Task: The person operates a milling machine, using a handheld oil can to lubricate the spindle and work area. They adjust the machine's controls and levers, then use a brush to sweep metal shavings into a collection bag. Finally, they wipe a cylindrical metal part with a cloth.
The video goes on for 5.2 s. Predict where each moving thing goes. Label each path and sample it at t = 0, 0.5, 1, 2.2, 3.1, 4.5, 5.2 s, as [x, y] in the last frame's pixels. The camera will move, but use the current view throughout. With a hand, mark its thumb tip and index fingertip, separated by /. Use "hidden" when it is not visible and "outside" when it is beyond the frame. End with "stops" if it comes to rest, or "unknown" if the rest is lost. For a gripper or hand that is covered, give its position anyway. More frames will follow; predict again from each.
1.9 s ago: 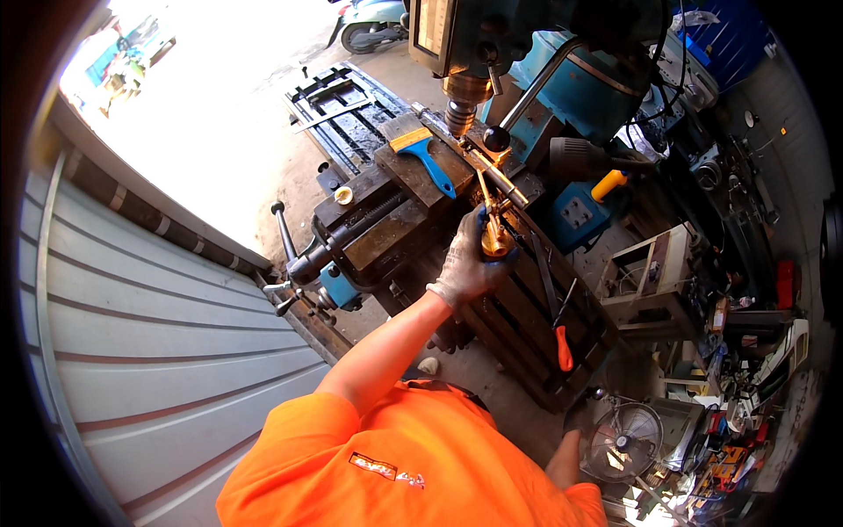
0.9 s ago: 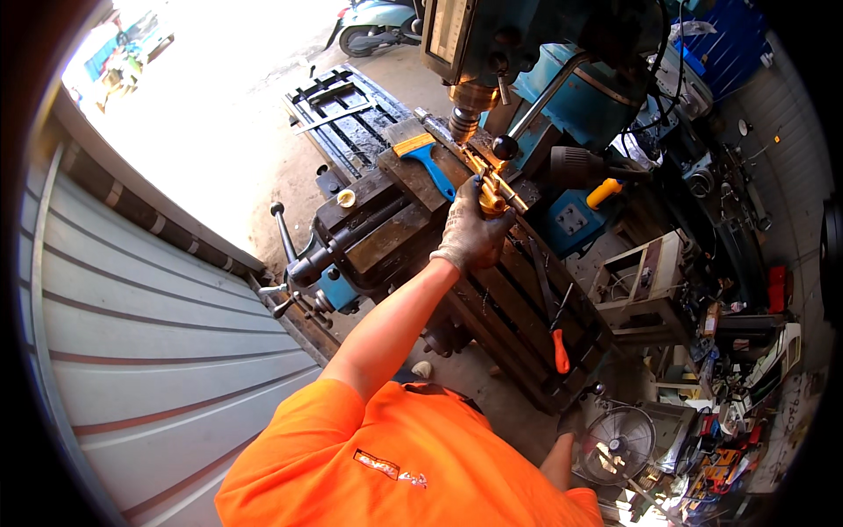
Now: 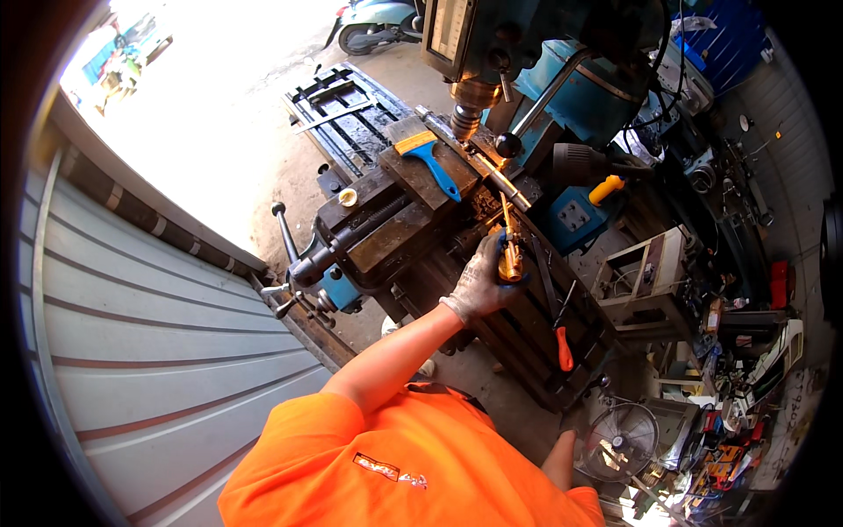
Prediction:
right hand: [575, 397]/[585, 389] [560, 408]/[576, 391] [557, 409]/[573, 393] [560, 409]/[594, 389] [577, 403]/[586, 391] [594, 390]/[595, 381] [597, 392]/[595, 383]

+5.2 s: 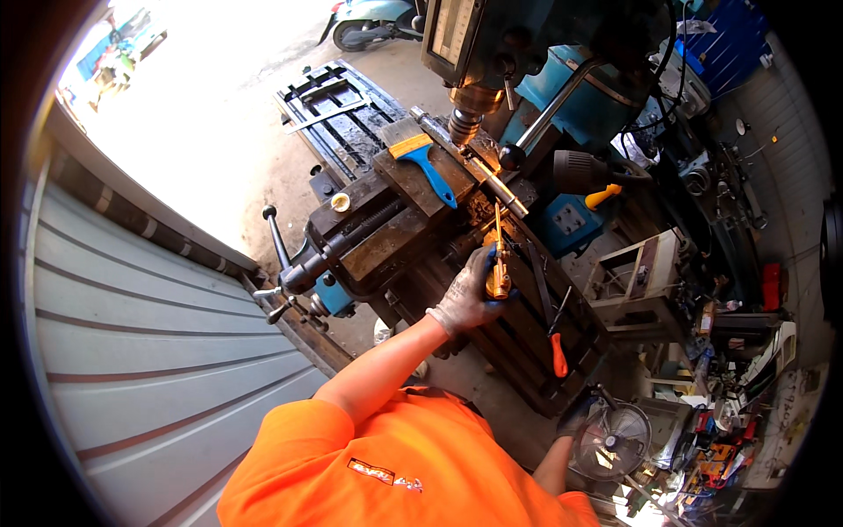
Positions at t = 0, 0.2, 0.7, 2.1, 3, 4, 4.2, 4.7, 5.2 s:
oil can with brass spout: [498, 278] [499, 279] [500, 279] [500, 279] hidden [501, 280] [514, 281] [539, 299] [540, 300]
right hand: [590, 395]/[588, 386] [592, 390]/[590, 380] [579, 387]/[590, 377] [561, 406]/[579, 386] [567, 414]/[577, 387] [578, 411]/[583, 391] [575, 407]/[580, 389] [573, 402]/[577, 384] [569, 401]/[576, 382]

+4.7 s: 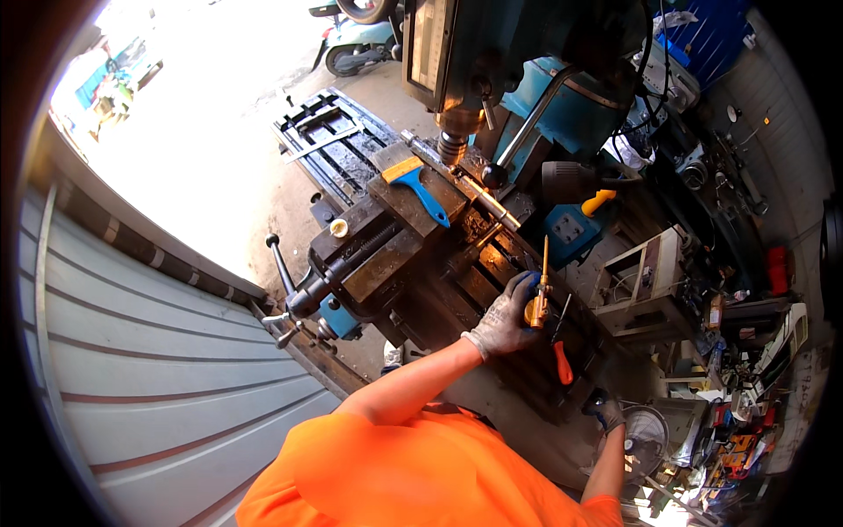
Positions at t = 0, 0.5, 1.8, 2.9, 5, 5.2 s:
metal feed lever with black ball knob: [524, 128] [524, 128] [551, 148] hidden [511, 103] [503, 109]
left hand: [540, 327]/[539, 275] [541, 337]/[532, 277] [571, 170]/[532, 143] [547, 32]/[547, 13] [497, 97]/[501, 101] [493, 116]/[491, 121]

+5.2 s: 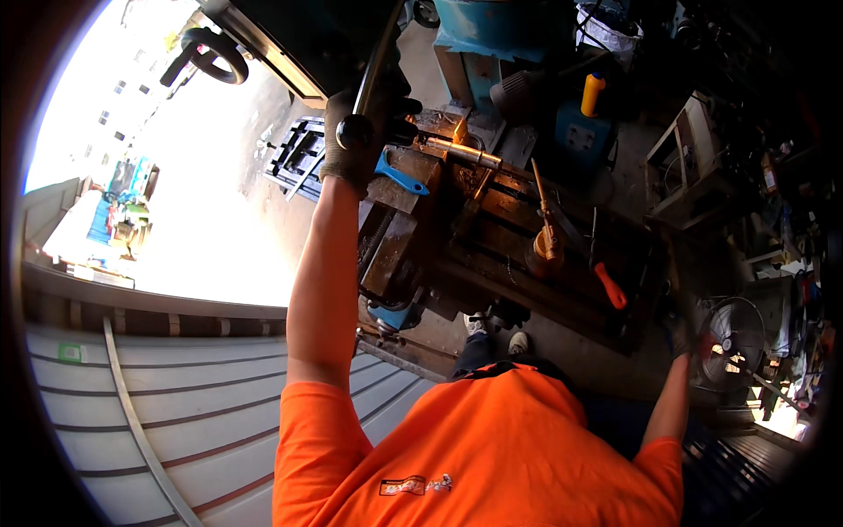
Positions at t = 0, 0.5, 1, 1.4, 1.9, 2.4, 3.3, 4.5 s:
table feed handwheel: [672, 320] [667, 302] [667, 298] [671, 297] [674, 308] [666, 323] [655, 325] [666, 298]
left hand: [391, 78]/[403, 79] [394, 207]/[407, 205] [457, 295]/[458, 288] [548, 288]/[515, 215] [565, 264]/[530, 193] [559, 256]/[531, 195] unknown
right hand: [667, 314]/[665, 297] [662, 304]/[664, 296] [668, 280]/[668, 274] [677, 288]/[679, 278] [673, 321]/[683, 307] [659, 349]/[668, 332] [639, 334]/[642, 325] [672, 282]/[673, 273]

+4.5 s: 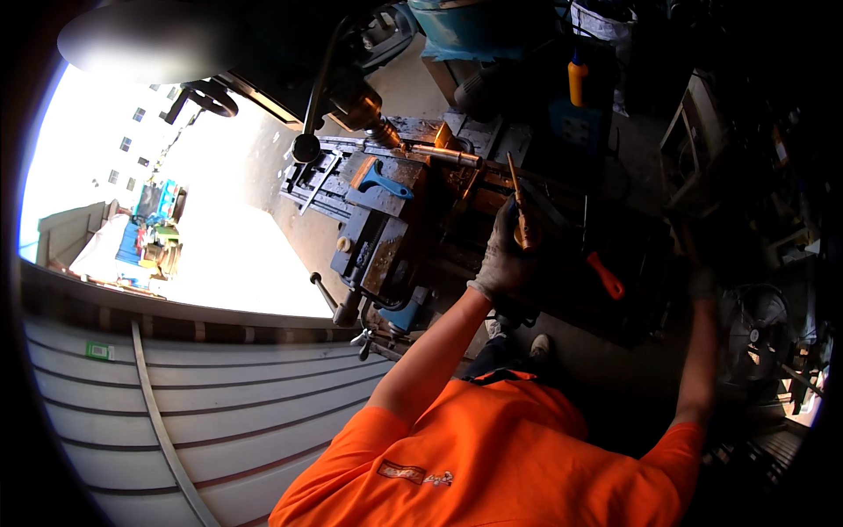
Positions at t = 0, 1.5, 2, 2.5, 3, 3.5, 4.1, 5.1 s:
oil can with brass spout: [524, 231] [513, 241] [549, 219] [579, 220] [561, 216] [550, 219] [529, 212] [569, 251]
table feed handwheel: [682, 290] hidden hidden hidden hidden [722, 302] [700, 326] [696, 310]
left hand: [546, 249]/[516, 195] [540, 262]/[515, 205] [569, 241]/[527, 187] [589, 254]/[549, 191] [574, 242]/[529, 192] [565, 243]/[520, 194] [551, 230]/[495, 186] [584, 275]/[545, 207]
right hand: [687, 272]/[688, 262] [630, 370]/[637, 353] [660, 326]/[667, 309] [683, 309]/[692, 294] [672, 336]/[679, 323] [709, 303]/[716, 290] [682, 293]/[687, 279] [709, 313]/[721, 305]

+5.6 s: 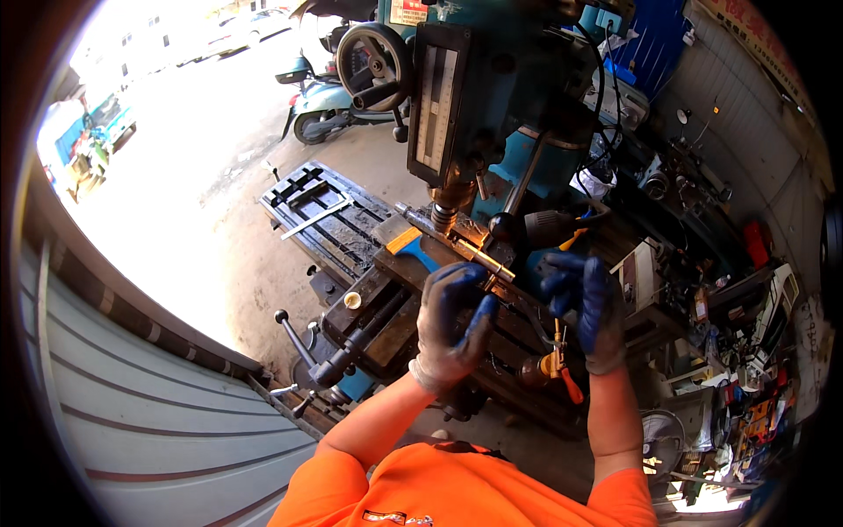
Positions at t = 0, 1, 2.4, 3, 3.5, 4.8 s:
metal feed lever with black ball knob: [523, 182] [589, 55] [543, 184] [560, 203] hidden [543, 192]
left hand: [488, 306]/[479, 276] [496, 177]/[488, 197] [469, 243]/[488, 247] [443, 327]/[448, 319] [457, 338]/[465, 329] [459, 375]/[464, 365]
right hand: [588, 263]/[561, 260] [642, 60]/[615, 98] [488, 228]/[493, 221] [529, 244]/[534, 245] [598, 88]/[548, 89] [503, 239]/[510, 232]

